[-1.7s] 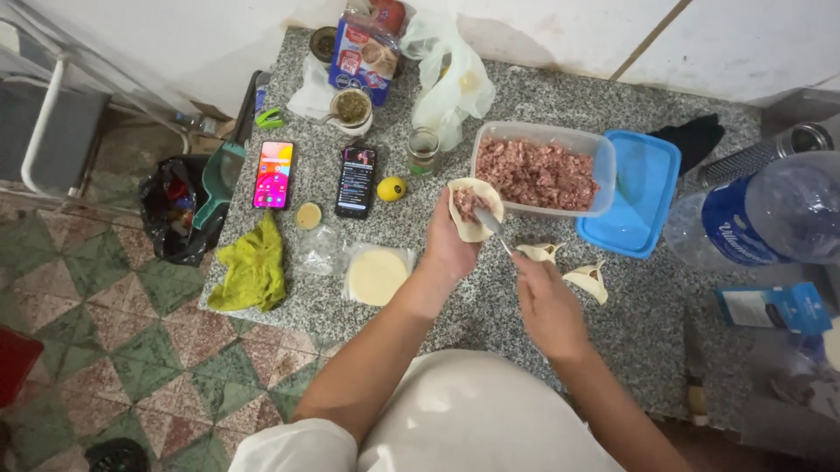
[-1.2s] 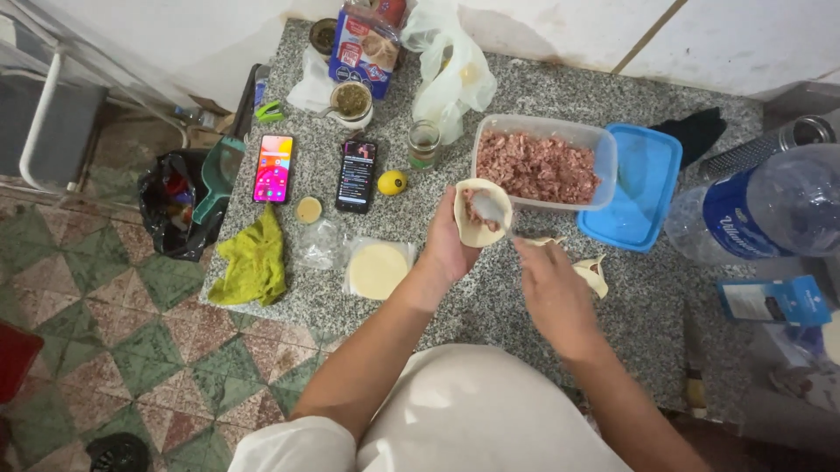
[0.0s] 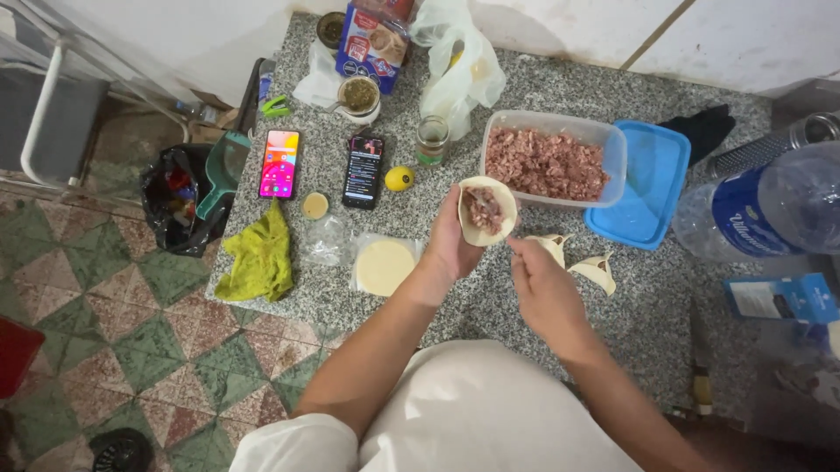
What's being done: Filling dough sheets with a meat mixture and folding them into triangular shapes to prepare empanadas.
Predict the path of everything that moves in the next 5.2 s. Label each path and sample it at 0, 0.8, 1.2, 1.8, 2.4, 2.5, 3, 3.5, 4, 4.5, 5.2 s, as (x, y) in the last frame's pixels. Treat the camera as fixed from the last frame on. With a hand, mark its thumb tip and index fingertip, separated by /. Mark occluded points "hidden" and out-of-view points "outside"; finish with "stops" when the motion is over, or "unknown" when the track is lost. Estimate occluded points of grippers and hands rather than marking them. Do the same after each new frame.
metal spoon: (496, 224) (513, 215) (568, 194) (579, 168) stops
dough disc with meat filling (empanada): (486, 211) (482, 212) (473, 217) (489, 254) (496, 271) (496, 271) (497, 270) (499, 269) (500, 262) (480, 261) (476, 258)
left hand: (456, 184)/(490, 182) (455, 181)/(488, 182) (449, 186)/(482, 187) (462, 221)/(504, 222) (481, 260)/(489, 255) (478, 260)/(486, 254) (488, 263)/(482, 260) (481, 270)/(481, 262) (481, 275)/(485, 265) (469, 271)/(470, 256) (469, 273)/(470, 258)
right hand: (518, 261)/(507, 236) (538, 257)/(527, 233) (589, 227)/(582, 216) (514, 249)/(511, 254) (509, 280)/(508, 274) (511, 284)/(509, 273) (508, 285)/(511, 275) (504, 281)/(507, 272) (505, 280)/(508, 273) (480, 280)/(477, 265) (472, 283)/(470, 271)

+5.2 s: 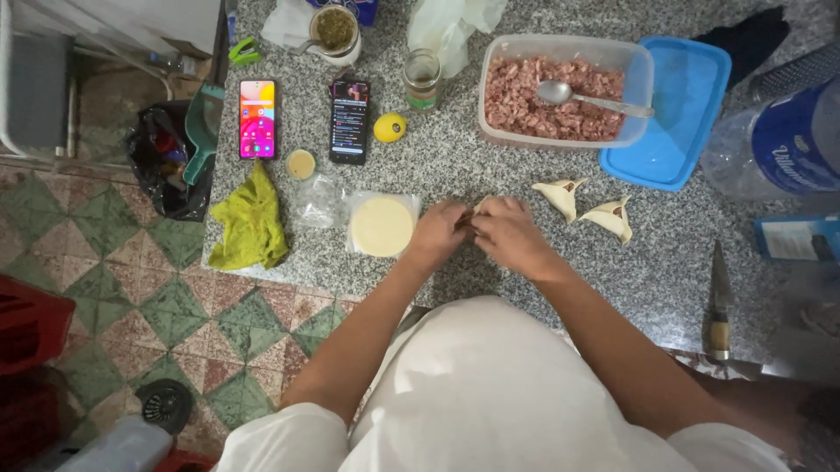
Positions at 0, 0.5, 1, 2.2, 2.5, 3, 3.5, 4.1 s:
left hand: (471, 228)/(472, 212) (470, 223)/(473, 214) (482, 208)/(489, 204) (491, 204)/(509, 191) (485, 202)/(504, 200) (484, 204)/(502, 201) (484, 209)/(503, 200) (486, 206)/(502, 207)
right hand: (474, 240)/(472, 226) (504, 232)/(510, 210) (499, 234)/(502, 227) (501, 230)/(494, 219) (495, 234)/(483, 219) (496, 235)/(486, 209) (502, 229)/(498, 205) (495, 230)/(503, 221)

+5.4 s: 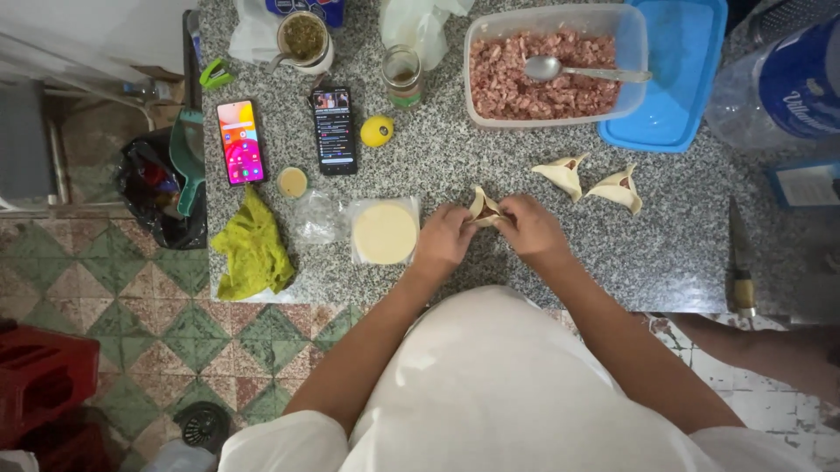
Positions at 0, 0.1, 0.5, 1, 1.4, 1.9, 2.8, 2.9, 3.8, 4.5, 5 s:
dough disc with meat filling (empanada): (484, 210) (484, 209) (486, 209) (483, 212) (484, 215) (485, 217) (488, 213) (486, 211) (498, 206) (575, 219) (597, 215)
left hand: (474, 225)/(470, 216) (472, 223)/(471, 219) (473, 222)/(473, 216) (473, 188)/(485, 176) (483, 188)/(490, 194) (492, 200)/(496, 201) (482, 203)/(485, 190) (484, 226)/(471, 204) (496, 220)/(491, 201) (576, 233)/(586, 226) (603, 231)/(608, 227)
right hand: (496, 221)/(498, 206) (496, 217)/(497, 209) (499, 215)/(499, 209) (500, 219)/(502, 212) (501, 220)/(504, 212) (502, 223)/(505, 214) (500, 225)/(504, 208) (504, 224)/(506, 201) (504, 221)/(513, 205) (603, 213)/(571, 201) (631, 215)/(598, 201)

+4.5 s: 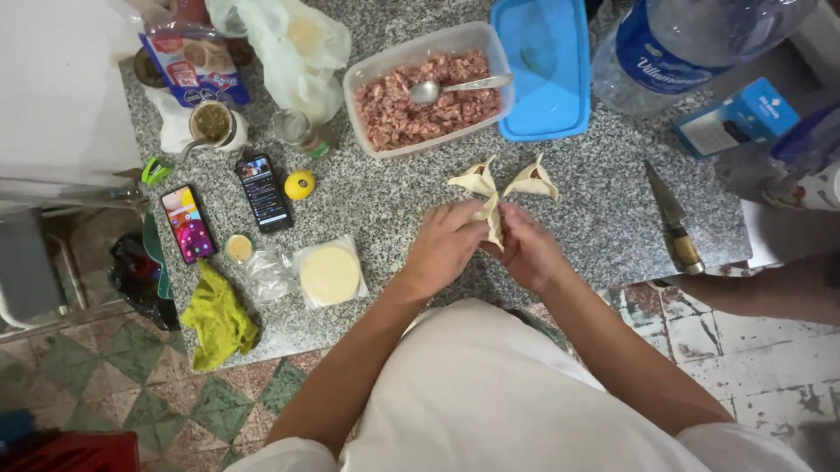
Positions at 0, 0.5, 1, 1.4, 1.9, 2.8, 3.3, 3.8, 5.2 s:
dough disc with meat filling (empanada): (490, 220) (509, 212) (598, 159) (599, 163) (601, 164) (587, 176) stops
round dough disc: (329, 274) (329, 274) (329, 274) (329, 274) (329, 274) (329, 274) (329, 274) (329, 274) (366, 262)
clear plastic separator film: hidden hidden hidden hidden hidden (325, 274) (314, 286) (313, 287) (340, 275)
left hand: (484, 235)/(490, 226) (507, 227)/(508, 223) (472, 253)/(478, 238) (447, 271)/(455, 257) (407, 291)/(412, 275) (347, 293)/(352, 297) (308, 295)/(306, 284) (313, 285)/(317, 278) (343, 292)/(342, 280)
right hand: (513, 209)/(487, 204) (537, 204)/(510, 197) (587, 173)/(598, 153) (596, 180)/(624, 148) (605, 183)/(616, 167) (519, 288)/(524, 263) (492, 311)/(501, 285) (470, 306)/(477, 276) (349, 262)/(356, 255)

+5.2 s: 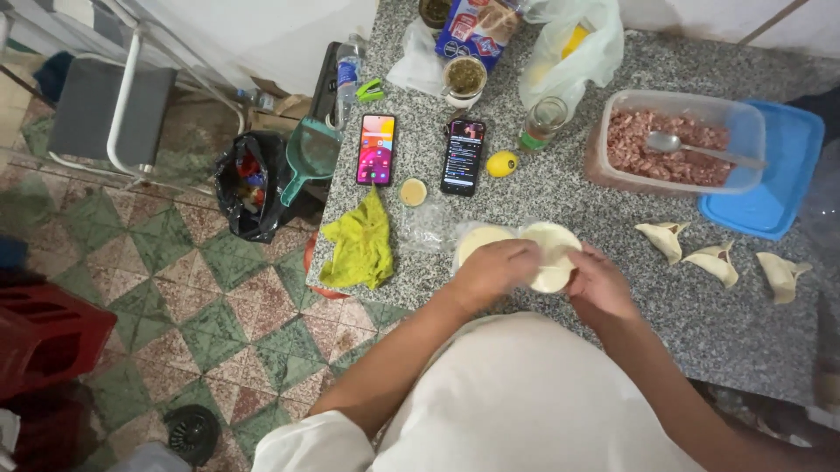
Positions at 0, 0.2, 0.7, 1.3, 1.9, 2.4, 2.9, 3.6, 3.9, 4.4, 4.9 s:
metal spoon: (702, 151) (702, 151) (702, 151) (702, 151) (698, 154) (686, 147) (707, 155) (696, 162) (666, 155) (704, 163) (673, 169)
round dough disc: (547, 257) (578, 246) (617, 273) (562, 245) (505, 267) (521, 298) (526, 278) (508, 270) (510, 263) (508, 259) (514, 247)
clear plastic separator film: (541, 256) (508, 248) (433, 240) hidden hidden hidden hidden hidden hidden hidden hidden
left hand: (537, 272)/(538, 261) (474, 273)/(481, 261) (432, 263)/(423, 232) (542, 209)/(578, 215) (498, 236)/(524, 228) (527, 268)/(550, 259) (532, 246)/(557, 242) (500, 241)/(528, 230) (503, 230)/(525, 224) (498, 225)/(525, 219) (504, 213)/(532, 210)
right hand: (566, 248)/(563, 245) (609, 244)/(604, 240) (636, 276)/(638, 262) (598, 235)/(591, 206) (751, 170)/(743, 158) (740, 156)/(716, 137) (793, 170)/(775, 176) (731, 175)/(715, 174) (706, 169)/(694, 176) (722, 168)/(716, 181) (700, 172)/(690, 161)

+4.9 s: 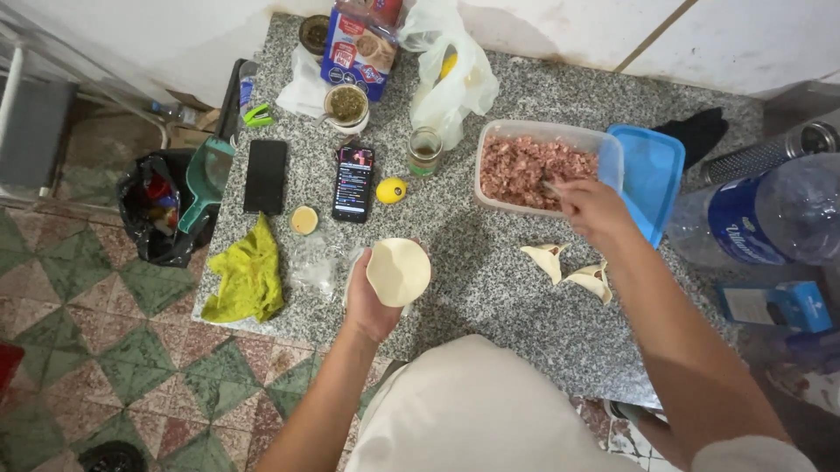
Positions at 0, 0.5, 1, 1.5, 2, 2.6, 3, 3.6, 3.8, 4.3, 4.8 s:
metal spoon: (554, 190) (581, 186) (533, 207) (524, 223) (523, 233) (512, 229) (528, 229) (543, 228) (533, 230) (513, 239) (534, 218)
round dough disc: (399, 271) (453, 218) (496, 203) (492, 205) (495, 207) (498, 206) (496, 209) (498, 210) (499, 211) (495, 213) (490, 218)
left hand: (366, 244)/(401, 238) (422, 192)/(448, 191) (464, 177)/(498, 170) (459, 179)/(497, 174) (458, 182)/(497, 177) (461, 183)/(498, 177) (458, 184)/(499, 179) (463, 185)/(500, 181) (462, 188)/(499, 184) (461, 185)/(503, 182) (452, 189)/(496, 186)
right hand: (565, 196)/(561, 184) (593, 199)/(590, 188) (547, 234)/(540, 212) (543, 261)/(535, 235) (542, 275)/(534, 250) (522, 269)/(514, 241) (546, 268)/(534, 248) (556, 262)/(543, 240) (552, 263)/(536, 241) (531, 278)/(518, 253) (557, 251)/(544, 238)

